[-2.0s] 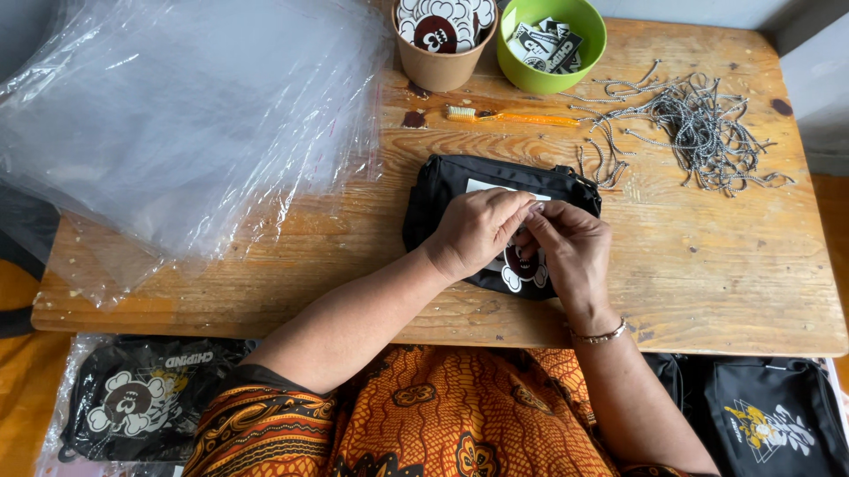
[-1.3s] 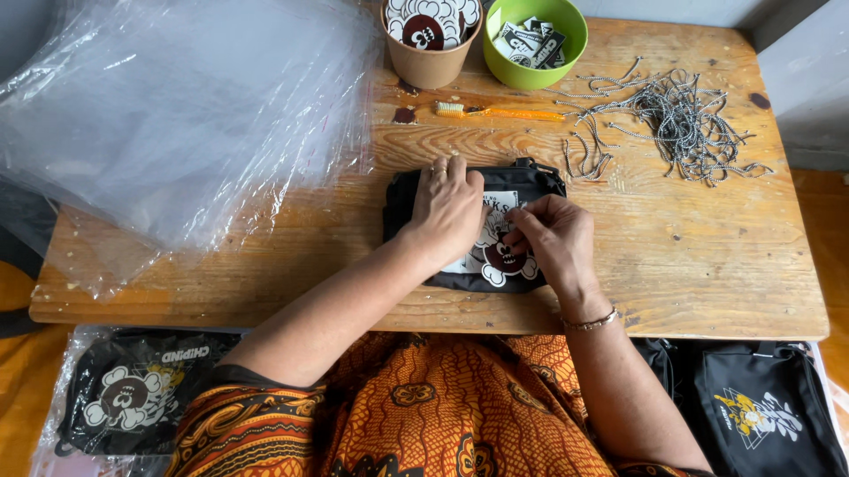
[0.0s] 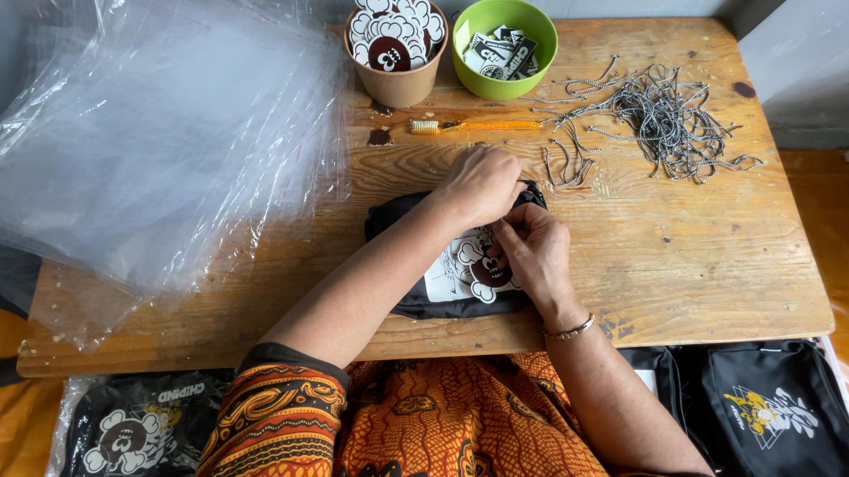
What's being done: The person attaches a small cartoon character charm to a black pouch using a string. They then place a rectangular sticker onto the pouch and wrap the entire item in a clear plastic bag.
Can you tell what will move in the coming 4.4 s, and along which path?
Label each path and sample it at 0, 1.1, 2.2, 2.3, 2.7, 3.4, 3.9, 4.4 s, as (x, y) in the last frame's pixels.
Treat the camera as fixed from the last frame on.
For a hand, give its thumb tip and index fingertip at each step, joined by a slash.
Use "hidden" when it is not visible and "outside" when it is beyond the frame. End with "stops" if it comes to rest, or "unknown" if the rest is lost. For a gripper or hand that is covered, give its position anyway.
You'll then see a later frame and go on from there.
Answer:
skull-and-crossbones charm on a string: (490, 266) (492, 268) (491, 268) (491, 268) (509, 247) (508, 230) (513, 234) (518, 239)
left hand: (515, 175)/(506, 192) (505, 192)/(511, 195) (517, 176)/(519, 174) (512, 177)/(519, 171) (519, 184)/(527, 165) (513, 178)/(526, 161) (523, 184)/(525, 162) (526, 188)/(526, 164)
right hand: (495, 220)/(495, 226) (495, 223)/(494, 226) (495, 219)/(496, 225) (497, 219)/(497, 223) (524, 201)/(526, 201) (514, 174)/(512, 174) (521, 185)/(517, 180) (532, 184)/(530, 184)

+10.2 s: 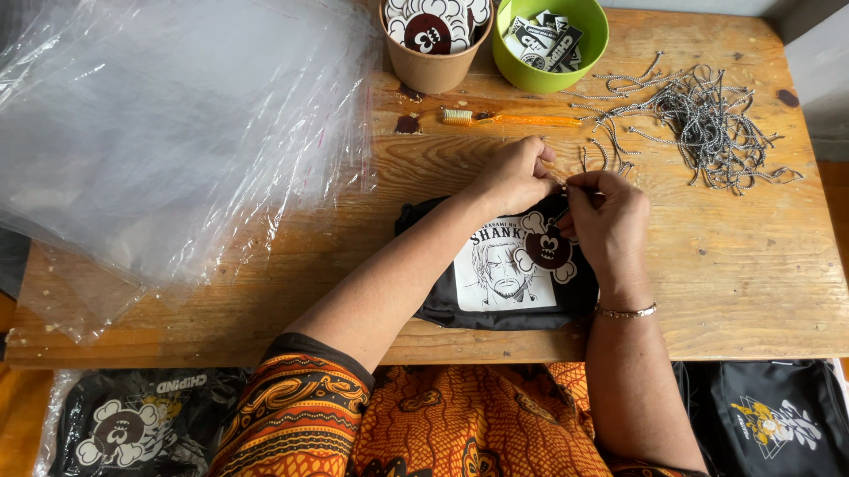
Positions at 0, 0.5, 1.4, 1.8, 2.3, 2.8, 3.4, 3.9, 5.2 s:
left hand: (551, 183)/(552, 159) (555, 183)/(546, 159) (552, 189)/(544, 158) (552, 184)/(544, 163) (556, 188)/(551, 167) (545, 188)/(548, 165) (546, 180)/(552, 161) (559, 182)/(566, 160) (570, 192)/(573, 164)
right hand: (571, 189)/(567, 185) (563, 195)/(562, 189) (562, 192)/(563, 187) (561, 195)/(562, 193) (559, 193)/(560, 192) (556, 197)/(564, 192) (561, 199)/(566, 191) (557, 194)/(562, 189) (630, 160)/(617, 167)

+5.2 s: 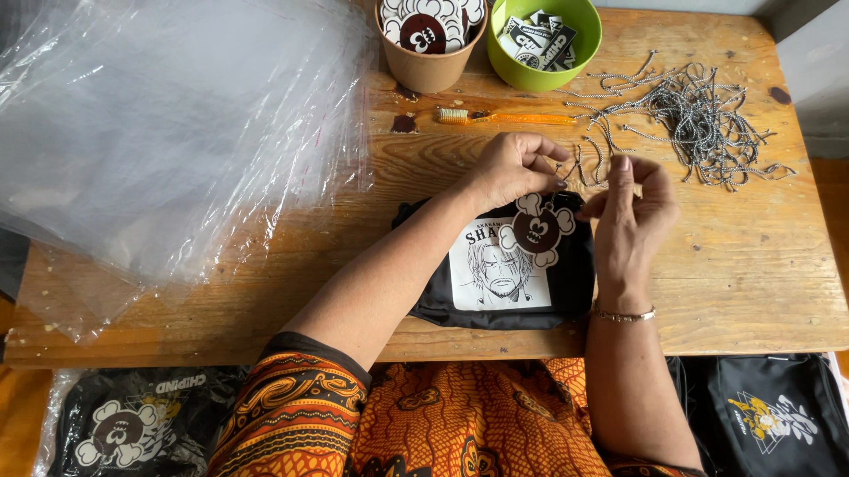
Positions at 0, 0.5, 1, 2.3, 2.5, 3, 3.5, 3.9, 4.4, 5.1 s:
skull-and-crossbones charm on a string: (536, 229) (541, 223) (538, 221) (555, 228) (554, 226) (555, 223) (554, 219) (563, 221) (563, 221) (558, 231)
left hand: (566, 189)/(569, 161) (569, 168)/(573, 157) (580, 176)/(576, 163) (571, 179)/(571, 182) (568, 176)/(565, 176) (549, 167)/(546, 171) (567, 181)/(562, 182) (572, 186)/(570, 172) (569, 191)/(571, 180) (563, 181)/(560, 181)
right hand: (624, 155)/(612, 162) (595, 170)/(591, 175) (550, 182)/(552, 194) (575, 178)/(573, 173) (573, 184)/(575, 181) (552, 183)/(561, 187) (551, 189)/(557, 183) (578, 175)/(573, 180) (573, 181)/(579, 182) (570, 180)/(568, 181)

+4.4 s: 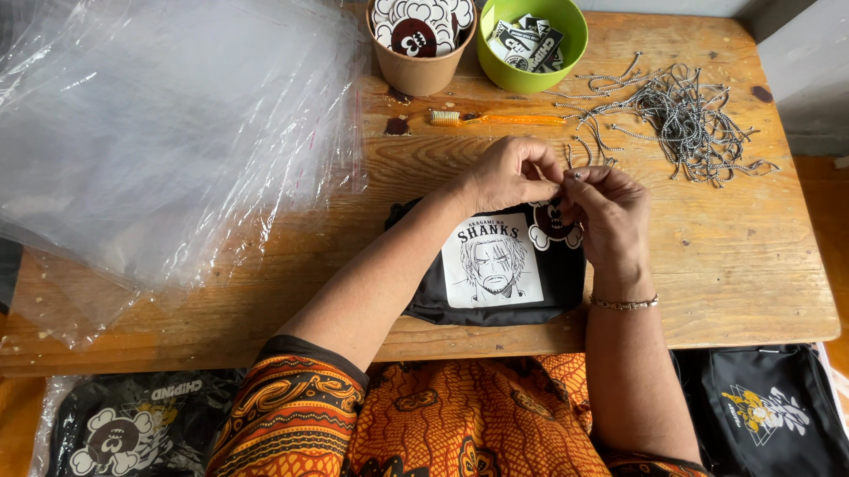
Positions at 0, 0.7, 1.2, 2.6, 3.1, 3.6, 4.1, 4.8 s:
black pouch with Shanks print: (486, 260) (486, 260) (488, 266) (492, 261) (490, 262) (488, 263) (488, 262) (476, 214)
skull-and-crossbones charm on a string: (556, 219) (551, 228) (564, 234) (556, 238) (554, 236) (554, 239) (561, 233) (543, 178)
left hand: (561, 189)/(563, 177) (556, 179)/(552, 180) (549, 180)/(550, 183) (548, 293)/(543, 209) (552, 307)/(539, 204) (557, 311)/(544, 218) (532, 307)/(529, 200) (529, 237)/(499, 168)
right hand: (565, 179)/(570, 180) (562, 178)/(560, 178) (560, 229)/(565, 225) (538, 281)/(550, 253) (559, 267)/(557, 246) (558, 268)/(563, 259) (537, 268)/(541, 261) (512, 219)/(514, 207)

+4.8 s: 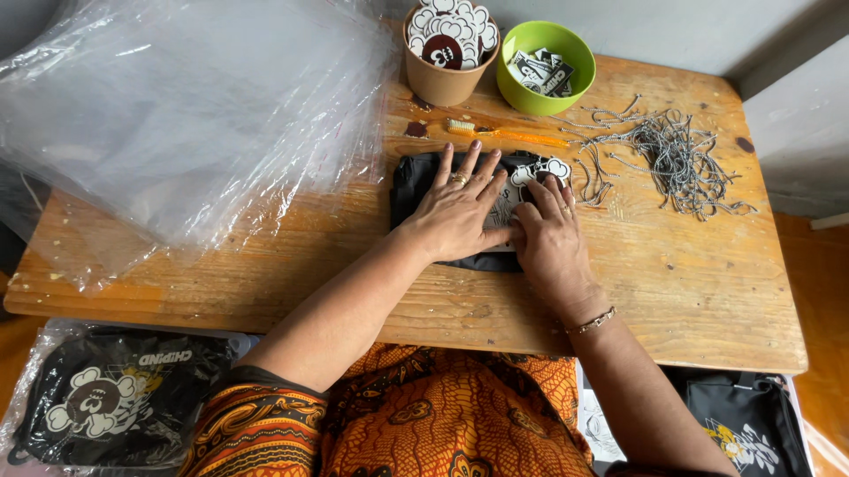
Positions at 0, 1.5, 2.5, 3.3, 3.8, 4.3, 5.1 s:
rectangular black-and-white logo sticker: hidden hidden (541, 57) (548, 56) (525, 121) (507, 176) (481, 179)
left hand: (526, 236)/(504, 175) (520, 241)/(501, 178) (521, 245)/(505, 176) (520, 244)/(503, 175) (457, 132)/(480, 146) (480, 195)/(490, 169) (467, 171)/(469, 168)
right hand: (512, 224)/(514, 212) (554, 81)/(548, 75) (540, 61)/(547, 55) (552, 42)/(553, 35) (552, 110)/(555, 95) (533, 171)/(537, 169) (503, 195)/(499, 197)

